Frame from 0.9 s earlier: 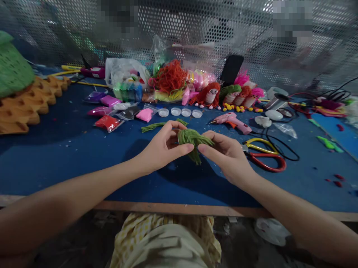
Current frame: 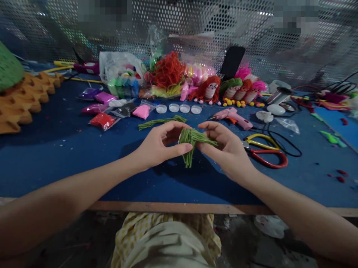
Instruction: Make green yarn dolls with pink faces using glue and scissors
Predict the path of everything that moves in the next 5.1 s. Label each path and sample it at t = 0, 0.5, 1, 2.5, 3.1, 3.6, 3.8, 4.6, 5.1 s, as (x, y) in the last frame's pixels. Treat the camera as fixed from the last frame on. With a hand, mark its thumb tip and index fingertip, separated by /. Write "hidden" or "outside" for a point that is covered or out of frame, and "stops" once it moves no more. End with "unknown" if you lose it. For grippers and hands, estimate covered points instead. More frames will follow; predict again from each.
green yarn doll with pink face: (191, 141) (192, 143) (190, 138) (191, 145) (189, 143) (189, 145) (189, 144) (191, 143) (191, 149)
left hand: (194, 152)/(191, 132) (194, 154)/(192, 133) (193, 150)/(190, 130) (192, 156)/(194, 136) (195, 151)/(191, 135) (195, 151)/(190, 138) (196, 150)/(188, 138) (194, 152)/(191, 134) (197, 155)/(193, 140)
right hand: (195, 145)/(199, 129) (199, 150)/(205, 132) (207, 147)/(202, 120) (194, 148)/(204, 160) (200, 145)/(197, 143) (200, 144)/(197, 145) (203, 146)/(195, 142) (207, 145)/(208, 146) (201, 144)/(197, 143)

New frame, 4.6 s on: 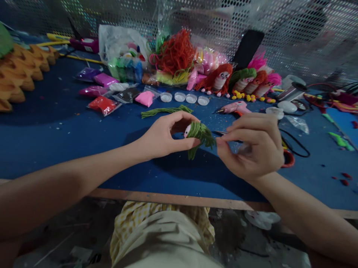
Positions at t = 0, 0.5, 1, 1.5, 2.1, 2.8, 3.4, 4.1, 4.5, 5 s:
green yarn doll with pink face: (197, 135) (197, 141) (197, 142) (196, 143) (196, 143) (197, 142) (196, 138) (196, 128) (198, 134) (192, 117)
left hand: (201, 144)/(197, 126) (203, 147)/(199, 132) (206, 149)/(198, 136) (203, 150)/(198, 138) (206, 153)/(201, 136) (207, 155)/(201, 134) (204, 151)/(200, 132) (194, 142)/(196, 108) (193, 145)/(202, 121) (191, 122)/(183, 95)
right hand: (215, 137)/(219, 138) (208, 137)/(205, 135) (208, 137)/(205, 139) (207, 137)/(204, 140) (203, 144)/(200, 147) (209, 144)/(208, 146) (208, 141)/(203, 142) (218, 143)/(219, 123) (193, 148)/(206, 136) (205, 147)/(207, 159)

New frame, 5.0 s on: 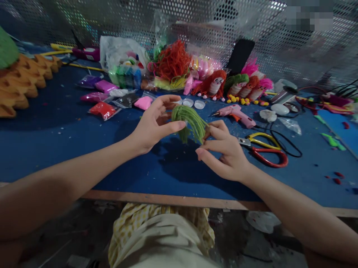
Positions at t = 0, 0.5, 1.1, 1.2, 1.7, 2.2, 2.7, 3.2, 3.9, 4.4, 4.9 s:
green yarn doll with pink face: (187, 121) (192, 136) (186, 137) (186, 139) (187, 142) (182, 140) stops
left hand: (187, 125)/(180, 100) (194, 141)/(191, 112) (184, 141)/(192, 111) (183, 144)/(194, 114) (180, 150)/(195, 124) (161, 107)/(169, 100) (165, 111)/(166, 112) (167, 108)/(161, 116) (155, 94)/(159, 101) (158, 97)/(159, 104) (164, 94)/(161, 104)
right hand: (201, 149)/(203, 160) (194, 140)/(204, 151) (200, 145)/(205, 163) (210, 139)/(212, 156) (197, 139)/(196, 139) (203, 131)/(202, 134) (205, 130)/(200, 130) (205, 130)/(199, 131) stops

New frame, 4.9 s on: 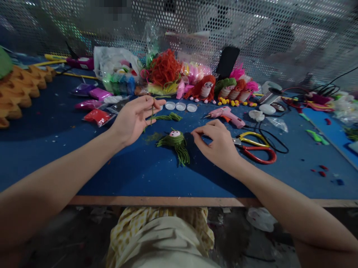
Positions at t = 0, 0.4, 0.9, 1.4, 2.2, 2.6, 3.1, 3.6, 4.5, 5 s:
single green yarn strand: (152, 113) (167, 126) (186, 134) (185, 138) (189, 128) (191, 136) (190, 140) (193, 136) (193, 130) (193, 130)
left hand: (156, 100)/(153, 110) (173, 120)/(174, 131) (182, 133)/(182, 143) (184, 135)/(183, 142) (192, 132)/(183, 136) (193, 140)/(188, 133) (192, 142)/(185, 126) (193, 141)/(189, 144) (197, 151)/(192, 154) (196, 147)/(193, 150)
right hand: (195, 133)/(191, 135) (195, 134)/(189, 123) (194, 134)/(192, 138) (185, 143)/(185, 145) (194, 132)/(195, 134) (189, 141)/(189, 144) (188, 143)/(188, 140) (190, 138)/(192, 142) stops

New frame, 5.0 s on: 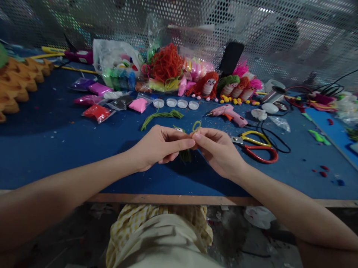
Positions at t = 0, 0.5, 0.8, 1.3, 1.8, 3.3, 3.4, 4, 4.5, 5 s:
single green yarn strand: (195, 128) (196, 138) (194, 139) (192, 140) (190, 134) (195, 151) (196, 154) (200, 166) (198, 158) (191, 146)
left hand: (198, 145)/(195, 148) (199, 152)/(190, 155) (196, 150)/(193, 142) (192, 140)/(191, 143) (188, 136)/(186, 140) (196, 150)/(195, 155) (195, 152)/(195, 156) (195, 163)/(197, 165) (194, 155)/(194, 159) (190, 147)/(185, 151)
right hand: (192, 135)/(194, 140) (195, 133)/(199, 138) (197, 134)/(199, 137) (193, 138)/(196, 139) (203, 141)/(208, 129) (206, 133)/(215, 152) (207, 132)/(219, 157) (210, 129)/(211, 156) (205, 132)/(207, 154) (193, 152)/(189, 142)

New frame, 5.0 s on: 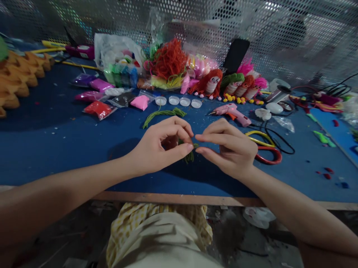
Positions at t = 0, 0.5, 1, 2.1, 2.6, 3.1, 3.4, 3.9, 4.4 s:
green yarn doll with pink face: (187, 153) (187, 153) (187, 153) (181, 141) (190, 140) (189, 142) (189, 140) (185, 135) (188, 137)
single green yarn strand: (195, 145) (192, 147) (191, 147) (175, 127) (181, 121) (189, 127) (188, 125) (184, 123) (184, 125)
pink hot glue gun: (230, 112) (230, 112) (230, 112) (230, 112) (230, 112) (230, 112) (230, 112) (231, 109) (251, 86)
left hand: (193, 146)/(188, 150) (191, 148)/(186, 153) (192, 150)/(186, 155) (175, 124)/(171, 129) (183, 119)/(178, 125) (192, 125)/(188, 131) (190, 122)/(187, 129) (186, 120)/(181, 125) (186, 123)/(182, 128)
right hand: (196, 151)/(193, 141) (193, 155)/(190, 144) (194, 152)/(188, 148) (191, 136)/(188, 131) (198, 130)/(189, 128) (196, 131)/(190, 132) (211, 123)/(204, 115) (229, 116)/(236, 114) (242, 103)/(256, 87)

